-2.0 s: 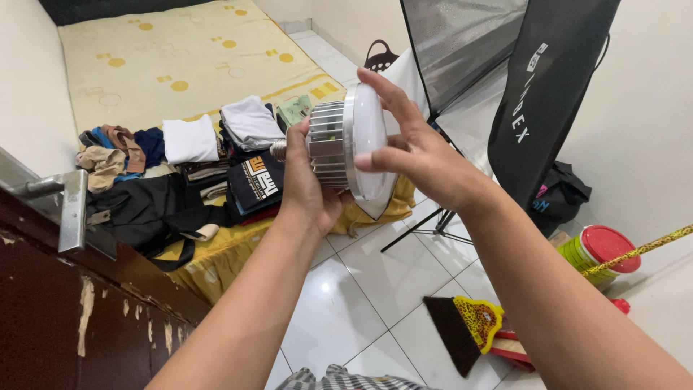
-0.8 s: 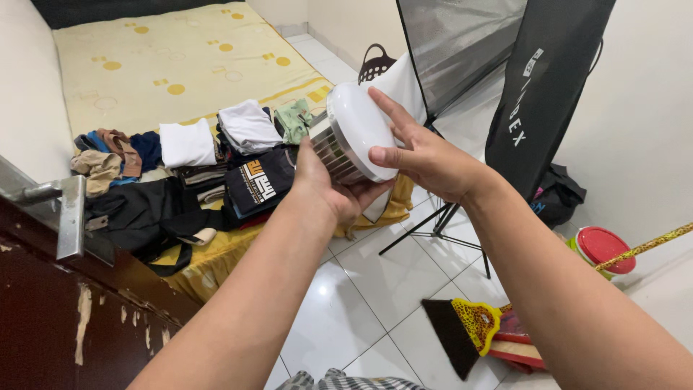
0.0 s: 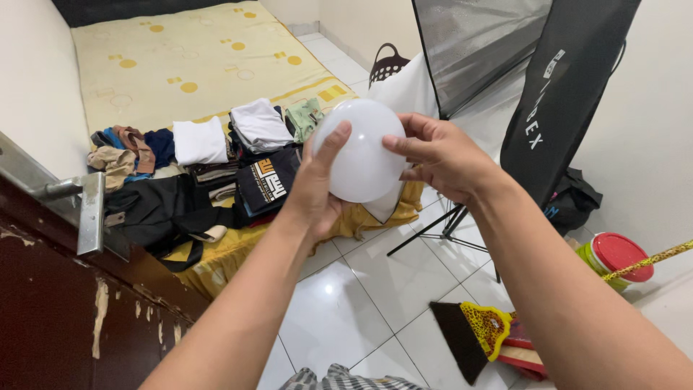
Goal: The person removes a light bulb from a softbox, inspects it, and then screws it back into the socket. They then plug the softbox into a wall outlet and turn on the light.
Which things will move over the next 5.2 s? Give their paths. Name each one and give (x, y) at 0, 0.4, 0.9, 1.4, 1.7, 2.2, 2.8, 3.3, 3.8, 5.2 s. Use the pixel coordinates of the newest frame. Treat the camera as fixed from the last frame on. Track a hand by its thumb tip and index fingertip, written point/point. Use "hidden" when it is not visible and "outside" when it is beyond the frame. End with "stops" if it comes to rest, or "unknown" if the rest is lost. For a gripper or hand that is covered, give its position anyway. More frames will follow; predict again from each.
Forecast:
white LED light bulb: (358, 151) (349, 166) (358, 143) (366, 121) (414, 78) (499, 40) outside outside outside outside
black and silver softbox on a stand: (527, 82) (527, 82) (527, 82) (546, 47) (573, 26) outside (582, 9) (586, 11) (577, 50) (373, 21)
left hand: (337, 130)/(342, 118) (312, 145)/(341, 140) (336, 122)/(356, 124) (357, 96)/(371, 107) (410, 53)/(403, 60) (502, 22)/(482, 23) outside outside outside outside
right hand: (386, 138)/(379, 128) (379, 151)/(374, 139) (407, 100)/(406, 89) outside outside outside outside outside outside outside

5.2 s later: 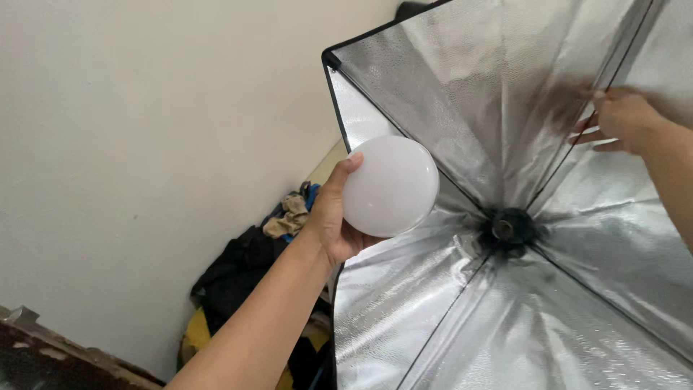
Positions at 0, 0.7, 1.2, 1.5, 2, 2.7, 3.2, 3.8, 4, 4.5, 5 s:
white LED light bulb: (390, 186) (354, 209) (356, 216) (419, 218) (541, 237) (571, 238) (620, 249) (661, 261) (678, 252) (669, 272) (631, 243)
black and silver softbox on a stand: (507, 230) (453, 237) (461, 224) (461, 224) (461, 224) (461, 224) (461, 224) (530, 230) (547, 229) (558, 261) (548, 245)
left hand: (354, 152)/(384, 165) (328, 184)/(339, 197) (362, 202)/(328, 201) (394, 195)/(403, 205) (533, 205)/(519, 231) (517, 225)/(526, 243) (458, 231)/(457, 210) (539, 232)/(523, 237) (567, 231)/(552, 244) (563, 268)/(548, 279) (534, 246)/(532, 251)
right hand: (601, 92)/(586, 96) (494, 155)/(503, 133) (561, 159)/(582, 123) (563, 187)/(579, 163) (585, 228)/(576, 207) (566, 262)/(579, 205) (606, 245)/(639, 206) (643, 249)/(692, 236) (652, 237)/outside (643, 259)/outside (607, 236)/(651, 218)

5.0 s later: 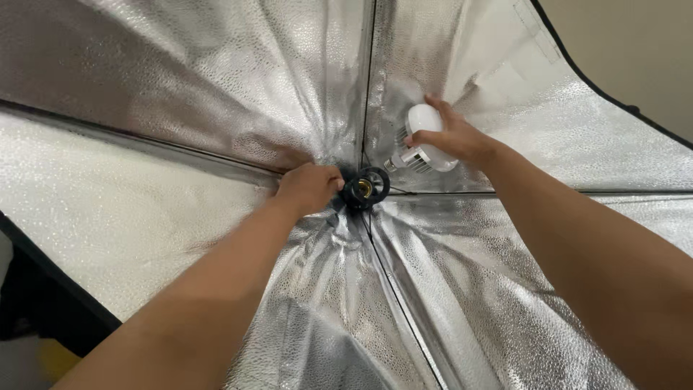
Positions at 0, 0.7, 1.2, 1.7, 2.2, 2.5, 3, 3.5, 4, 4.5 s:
white LED light bulb: (427, 141) (335, 160) (308, 187) (263, 171) (248, 174) (240, 171) (235, 170) (221, 179) (252, 183) (253, 194)
black and silver softbox on a stand: (363, 191) (307, 199) (295, 208) (243, 203) (233, 206) (220, 203) (207, 206) (210, 217) (204, 230) (224, 228)
left hand: (341, 183)/(338, 184) (282, 182)/(278, 189) (279, 185)/(273, 184) (215, 176)/(214, 178) (187, 184)/(185, 188) (177, 182)/(172, 184) (168, 185)/(166, 185) (181, 201)/(178, 197) (168, 192)/(171, 181) (202, 221)/(199, 211)
right hand: (411, 148)/(430, 97) (335, 205)/(326, 117) (330, 232)/(275, 158) (260, 211)/(255, 130) (261, 214)/(247, 117) (213, 177)/(250, 108) (254, 212)/(228, 127) (215, 221)/(239, 136) (215, 187)/(275, 143) (220, 203)/(257, 128)

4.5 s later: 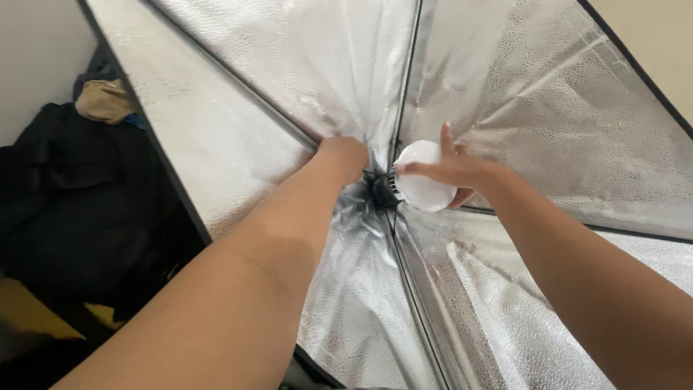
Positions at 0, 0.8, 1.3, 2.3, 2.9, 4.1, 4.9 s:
white LED light bulb: (423, 175) (420, 170) (403, 169) (397, 166) (401, 167) (391, 163) (382, 151)
black and silver softbox on a stand: (386, 191) (390, 190) (378, 188) (372, 187) (371, 186) (361, 182) (361, 180)
left hand: (357, 177)/(357, 167) (415, 149)/(390, 165) (388, 135)/(369, 159) (365, 142)/(347, 160) (342, 166)/(340, 164) (335, 164)/(329, 159) (338, 161)/(337, 156)
right hand: (402, 169)/(451, 124) (424, 143)/(459, 143) (397, 204)/(406, 137) (389, 202)/(393, 129) (398, 218)/(386, 130) (393, 212)/(367, 130) (361, 180)/(395, 119)

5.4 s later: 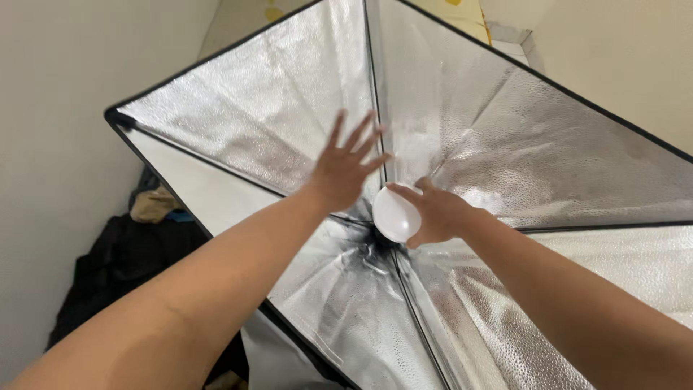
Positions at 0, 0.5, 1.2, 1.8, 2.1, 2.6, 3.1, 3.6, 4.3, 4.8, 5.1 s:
white LED light bulb: (397, 212) (363, 201) (341, 197) (370, 189) (374, 189) (377, 191) (384, 189) (374, 199) (350, 254) stops
black and silver softbox on a stand: (387, 234) (387, 234) (387, 234) (387, 234) (387, 234) (387, 234) (387, 234) (387, 234) (356, 237) (346, 247) (331, 237)
left hand: (359, 178)/(386, 154) (303, 194)/(315, 157) (318, 197)/(327, 164) (315, 201)/(319, 183) (313, 202)/(317, 185) (302, 208)/(309, 181) (304, 209)/(304, 185) (223, 125)/(169, 50) (208, 222)/(189, 200) (233, 286)/(198, 246) (384, 357)/(371, 315)
right hand: (415, 253)/(390, 187) (338, 212)/(389, 174) (329, 235)/(341, 168) (340, 212)/(375, 160) (360, 232)/(363, 164) (347, 223)/(377, 158) (356, 220)/(379, 163) (353, 233)/(383, 160) (451, 308)/(478, 262) (521, 373)/(541, 365) outside/(491, 373)

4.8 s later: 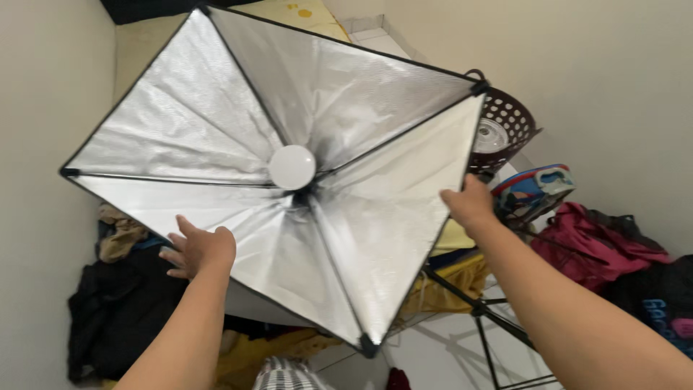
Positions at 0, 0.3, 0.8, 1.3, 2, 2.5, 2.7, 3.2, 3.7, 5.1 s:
black and silver softbox on a stand: (299, 184) (287, 186) (267, 185) (220, 215) (148, 234) (127, 237) (121, 244) (94, 244) (126, 239) (291, 172)
left hand: (220, 233)/(180, 218) (343, 217)/(326, 202) (384, 211)/(358, 187) (245, 238)/(239, 236) (123, 357)/(106, 368) (100, 382)/outside outside outside outside (270, 333)/(270, 323)
right hand: (442, 190)/(455, 182) (412, 211)/(420, 197) (366, 251)/(368, 210) (370, 216)/(356, 202) (329, 221)/(320, 212) (279, 216)/(275, 214) (270, 219)/(279, 222) (271, 200)/(288, 207) (337, 202)/(346, 212) (533, 253)/(521, 261)

